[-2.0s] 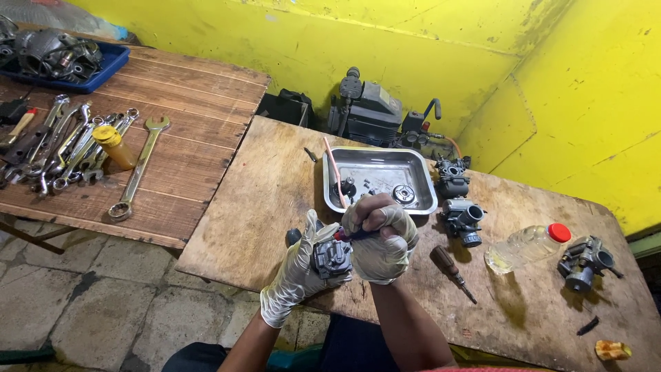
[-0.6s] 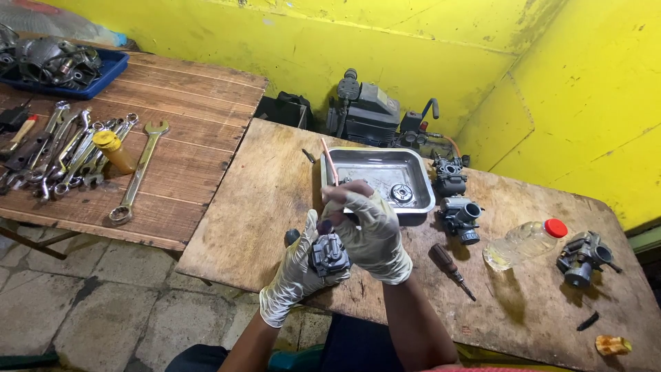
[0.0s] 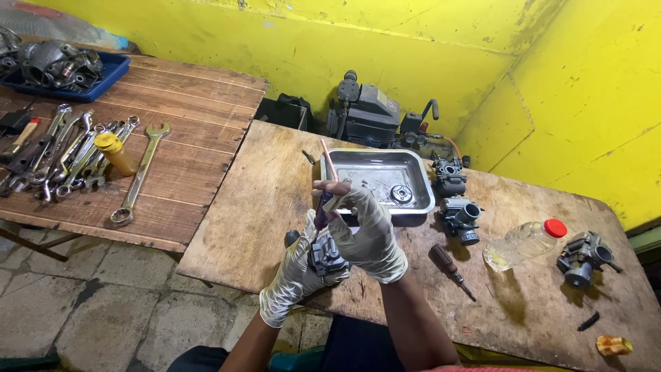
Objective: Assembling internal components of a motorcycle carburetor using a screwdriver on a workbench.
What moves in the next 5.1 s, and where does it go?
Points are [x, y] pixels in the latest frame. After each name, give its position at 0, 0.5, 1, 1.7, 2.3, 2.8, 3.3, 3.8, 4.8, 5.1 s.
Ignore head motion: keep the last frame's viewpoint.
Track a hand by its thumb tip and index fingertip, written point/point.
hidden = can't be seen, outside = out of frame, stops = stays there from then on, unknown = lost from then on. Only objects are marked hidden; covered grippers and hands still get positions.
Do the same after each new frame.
left hand: [313, 223]/[332, 236] [312, 222]/[330, 238] [311, 221]/[327, 240] [310, 219]/[324, 242] [310, 218]/[321, 244] [309, 216]/[317, 244] [309, 211]/[316, 243] [311, 215]/[314, 249] [311, 215]/[319, 242] [311, 219]/[321, 245]
right hand: [318, 205]/[322, 183] [320, 210]/[316, 193] [317, 215]/[317, 201] [320, 215]/[316, 203] [324, 210]/[319, 197] [322, 212]/[323, 203] [322, 213]/[320, 197] [322, 208]/[317, 185] [307, 201]/[308, 185] [307, 201]/[308, 181]

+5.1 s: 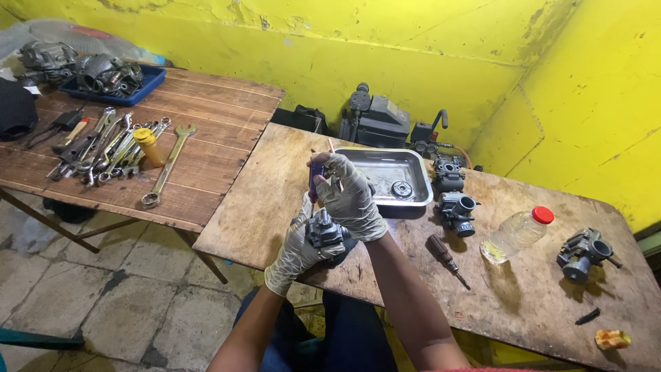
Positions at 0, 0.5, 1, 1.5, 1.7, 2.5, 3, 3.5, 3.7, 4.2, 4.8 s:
grey metal carburetor body: [325, 241] [327, 236] [324, 238] [324, 241] [327, 243] [321, 223] [323, 226] [325, 228] [323, 228] [320, 221] [321, 231]
blue and red handled screwdriver: [315, 183] [319, 178] [317, 179] [311, 177] [314, 175] [356, 153] [400, 167] [399, 171] [401, 171] [385, 177] [369, 216]
metal carburetor float bowl cover: [323, 229] [323, 226] [321, 229] [320, 232] [324, 234] [318, 214] [320, 218] [323, 221] [321, 220] [317, 213] [320, 222]
left hand: [313, 200]/[321, 223] [318, 213]/[320, 218] [324, 232]/[317, 217] [329, 248]/[318, 214] [331, 252]/[323, 222] [320, 191]/[312, 211] [310, 182]/[309, 217] [312, 187]/[313, 217] [313, 186]/[317, 214] [316, 173]/[312, 207] [315, 185]/[336, 198]
right hand: [307, 175]/[306, 156] [310, 175]/[313, 156] [313, 176]/[313, 158] [304, 176]/[312, 152] [306, 176]/[310, 151] [368, 140]/[374, 124] [411, 153]/[415, 143] [409, 157]/[414, 147] [410, 157]/[416, 147] [378, 181]/[373, 167] [322, 236]/[319, 213]

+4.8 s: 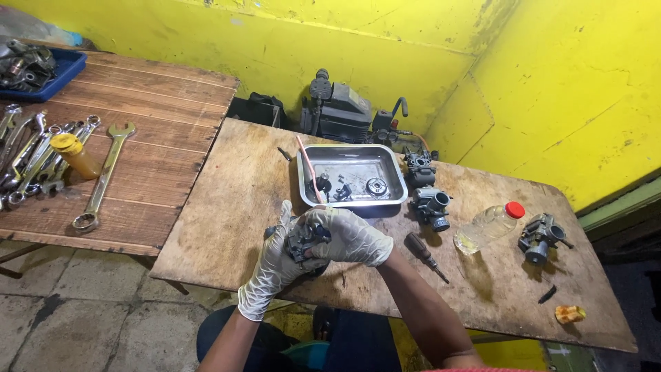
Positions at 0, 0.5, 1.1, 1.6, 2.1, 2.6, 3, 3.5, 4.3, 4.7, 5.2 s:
blue and red handled screwdriver: [356, 227] [356, 227] [349, 218] [342, 209] [341, 209] [329, 205] [325, 196] [329, 196] [329, 198] [331, 197] [336, 196]
left hand: [293, 197]/[318, 209] [294, 199]/[319, 208] [296, 197]/[307, 217] [301, 210]/[306, 230] [304, 213]/[311, 227] [304, 216]/[312, 226] [302, 210]/[311, 229] [306, 214]/[312, 228] [303, 206]/[306, 229] [300, 213]/[305, 227] [307, 211]/[304, 233]
right hand: [306, 253]/[301, 228] [306, 251]/[301, 228] [308, 248]/[297, 215] [374, 167]/[365, 192] [367, 166]/[358, 191] [311, 188]/[333, 154] [318, 180]/[320, 166] [323, 186]/[330, 168] [325, 180]/[325, 167] [324, 186]/[326, 168] [331, 179]/[328, 167]

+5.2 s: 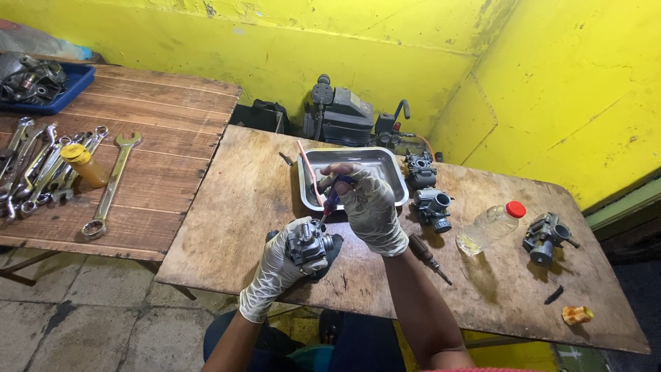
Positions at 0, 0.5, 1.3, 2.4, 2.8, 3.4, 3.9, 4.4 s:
blue and red handled screwdriver: [333, 199] [346, 213] [362, 229] hidden hidden hidden hidden hidden
left hand: [306, 215]/[304, 236] [324, 256]/[309, 231] [311, 239]/[305, 227] [299, 213]/[311, 222] [311, 228]/[309, 221] [324, 260]/[307, 220] stops
right hand: [327, 182]/[324, 171] [302, 254]/[300, 223] [304, 257]/[301, 228] [322, 240]/[320, 230] stops

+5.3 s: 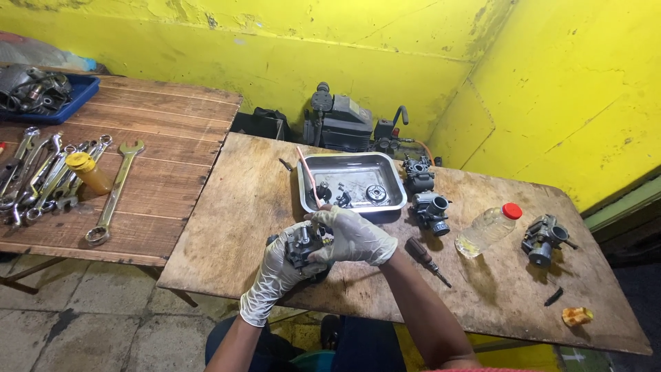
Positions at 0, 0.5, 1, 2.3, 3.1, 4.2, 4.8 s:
metal carburetor float bowl cover: [304, 243] [307, 238] [345, 173] [350, 183] stops
left hand: [325, 260]/[308, 230] [301, 223]/[306, 233] [307, 235]/[307, 230] [319, 255]/[300, 220] [312, 239]/[300, 224] [302, 217]/[302, 226] [298, 211]/[301, 228]
right hand: [310, 253]/[310, 227] [307, 264]/[303, 231] [337, 189]/[347, 174] [361, 163]/[363, 164] [346, 183]/[354, 175] [344, 182]/[354, 179] [357, 196]/[351, 190]

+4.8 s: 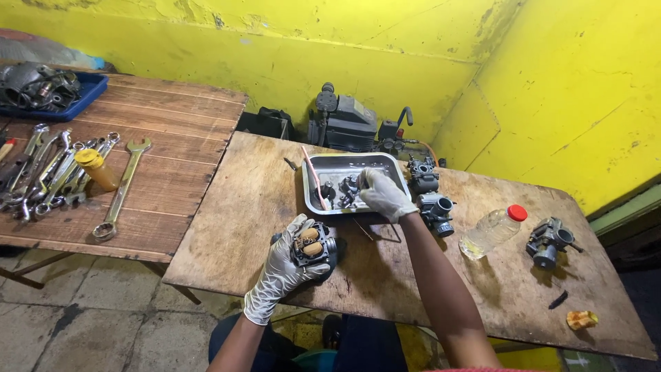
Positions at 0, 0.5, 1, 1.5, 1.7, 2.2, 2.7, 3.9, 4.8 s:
blue and red handled screwdriver: [364, 182] [356, 214] [372, 229] stops
left hand: [302, 211]/[305, 228] [301, 211]/[304, 226] [320, 251]/[305, 218] [326, 268]/[305, 217] [323, 263]/[302, 216] [301, 225]/[304, 223] [294, 214]/[312, 222] [294, 211]/[307, 222] [299, 211]/[309, 224]
right hand: [361, 197]/[355, 191] [357, 224]/[351, 210] [328, 264]/[325, 255] [325, 260]/[327, 259] [324, 255]/[323, 254] [310, 237]/[308, 230] [349, 173]/[350, 172] [340, 182]/[338, 174] [336, 181]/[337, 179]

